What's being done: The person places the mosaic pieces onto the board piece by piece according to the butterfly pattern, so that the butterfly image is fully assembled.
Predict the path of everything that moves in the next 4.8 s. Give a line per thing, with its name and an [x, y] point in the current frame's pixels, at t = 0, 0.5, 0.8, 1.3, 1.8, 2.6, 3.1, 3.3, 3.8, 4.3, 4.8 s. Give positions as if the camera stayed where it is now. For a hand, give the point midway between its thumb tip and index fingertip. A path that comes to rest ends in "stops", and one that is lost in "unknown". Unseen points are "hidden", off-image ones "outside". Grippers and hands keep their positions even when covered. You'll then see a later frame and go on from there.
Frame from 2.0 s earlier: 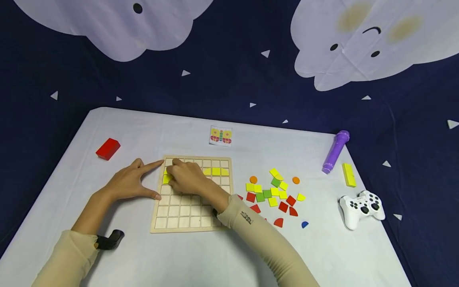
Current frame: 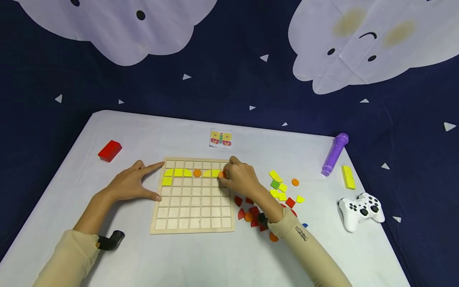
orange round tile: [222, 175] [180, 181] stops
yellow square tile: [249, 189] [249, 189] [249, 189] [249, 189] [249, 189] [248, 188] [237, 183] [220, 182] [188, 182] stops
right hand: [223, 178] [183, 183] [180, 182] [179, 182] [196, 180] [250, 190] [239, 186] [222, 184] [193, 184] [187, 182] [206, 176]

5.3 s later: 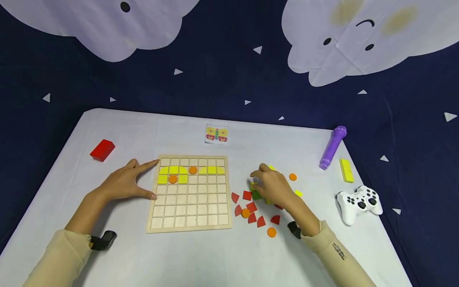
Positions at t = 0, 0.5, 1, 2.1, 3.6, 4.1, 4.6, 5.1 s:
green square tile: [264, 191] [264, 191] [259, 187] [199, 180] [193, 179] stops
yellow square tile: [253, 187] [253, 187] [253, 187] [253, 187] hidden [254, 185] [241, 183] [214, 181]
right hand: [252, 182] [264, 193] [261, 189] [202, 183] [241, 185] [255, 188] [242, 185] [216, 182]

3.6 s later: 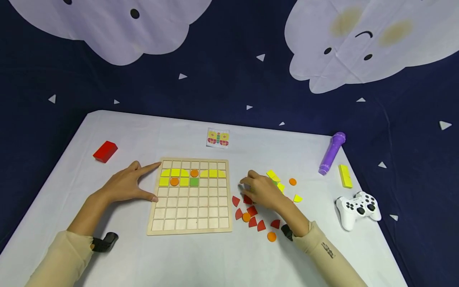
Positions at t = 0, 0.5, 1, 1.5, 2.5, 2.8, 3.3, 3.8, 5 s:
yellow square tile: hidden [254, 189] [241, 186] [215, 183] [203, 182] stops
orange round tile: [293, 182] [293, 182] [293, 182] [293, 182] [293, 182] [293, 182] [293, 182] [292, 181] [271, 178]
right hand: [241, 189] [255, 192] [242, 188] [217, 185] [203, 184] [211, 182] [261, 180] [291, 182] [273, 181]

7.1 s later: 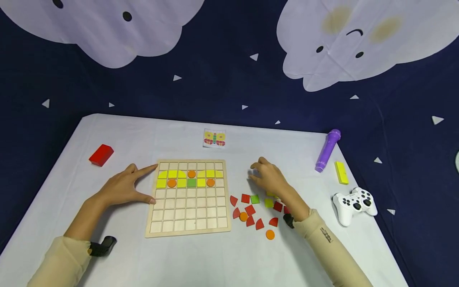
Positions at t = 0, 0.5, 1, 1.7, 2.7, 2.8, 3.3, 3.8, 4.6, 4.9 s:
yellow square tile: [268, 172] [268, 172] [267, 172] [240, 177] [220, 182] stops
right hand: [251, 173] [271, 173] [270, 174] [242, 179] [221, 183] [221, 183] [225, 182] [257, 177] [277, 177] [278, 178]

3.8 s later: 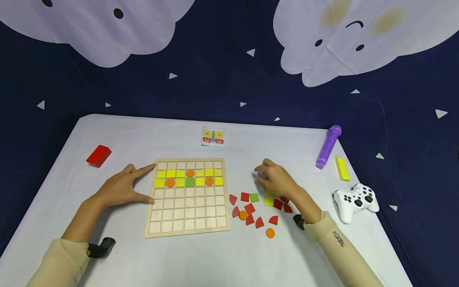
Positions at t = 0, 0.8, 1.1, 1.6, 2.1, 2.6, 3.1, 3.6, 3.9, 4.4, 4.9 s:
yellow quarter-circle tile: [273, 175] [273, 175] [275, 174] [257, 173] [221, 177] [192, 185] [165, 191] [159, 192] stops
right hand: [257, 176] [277, 175] [277, 176] [260, 175] [224, 180] [195, 187] [172, 194] [164, 193] [162, 193] [160, 195] [195, 192]

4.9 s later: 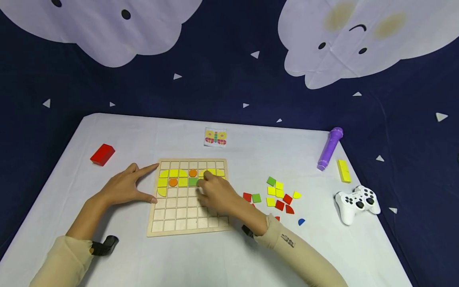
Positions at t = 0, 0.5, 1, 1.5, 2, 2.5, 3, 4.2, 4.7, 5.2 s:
yellow square tile: [270, 202] [270, 202] [270, 202] [270, 200] [261, 198] [226, 194] [193, 192] [171, 191] stops
right hand: [198, 192] [243, 197] [271, 203] [274, 204] [265, 202] [231, 198] [200, 197] [175, 191] [185, 188] [236, 193]

